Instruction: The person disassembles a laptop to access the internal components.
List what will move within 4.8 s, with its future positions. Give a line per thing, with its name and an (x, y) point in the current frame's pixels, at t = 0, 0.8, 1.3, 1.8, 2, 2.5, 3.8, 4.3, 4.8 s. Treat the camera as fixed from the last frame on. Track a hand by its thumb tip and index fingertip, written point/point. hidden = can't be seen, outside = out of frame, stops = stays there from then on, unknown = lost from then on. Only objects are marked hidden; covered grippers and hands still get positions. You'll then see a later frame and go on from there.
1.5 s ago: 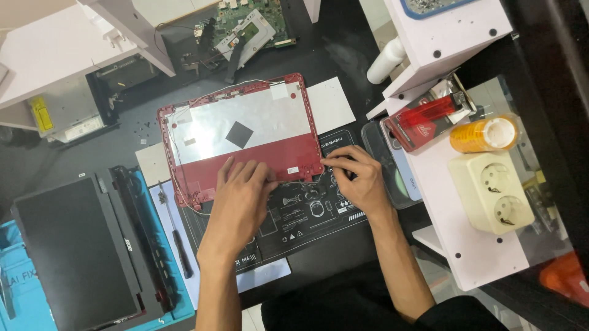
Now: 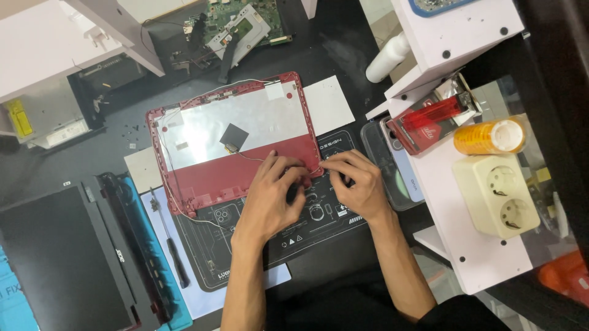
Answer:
thin display cable with connector: (250, 159) (247, 164) (247, 163) (249, 164) (249, 165) (245, 166) (244, 170) stops
left hand: (300, 189)/(305, 176) (307, 171)/(304, 163) (310, 171)/(308, 165) (314, 167)/(309, 161) (313, 166)/(307, 161) (305, 169)/(299, 162) (302, 172)/(306, 163) stops
right hand: (333, 167)/(323, 161) (337, 172)/(323, 163) (336, 167)/(326, 159) (336, 169)/(327, 162) (335, 171)/(325, 163) (336, 174)/(323, 165) stops

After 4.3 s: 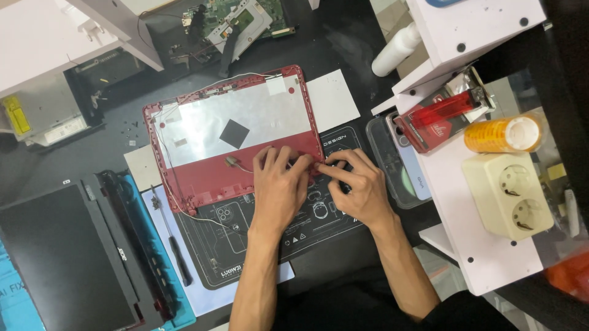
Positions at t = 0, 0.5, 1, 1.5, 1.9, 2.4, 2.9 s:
left hand: (303, 171)/(309, 159) (303, 172)/(307, 161) (307, 173)/(310, 160) (300, 171)/(302, 162) (297, 170)/(302, 161) (290, 174)/(300, 158) (285, 179)/(301, 158)
right hand: (334, 177)/(321, 164) (335, 176)/(320, 164) (335, 177)/(321, 164) (336, 176)/(318, 163) (321, 174)/(314, 161) stops

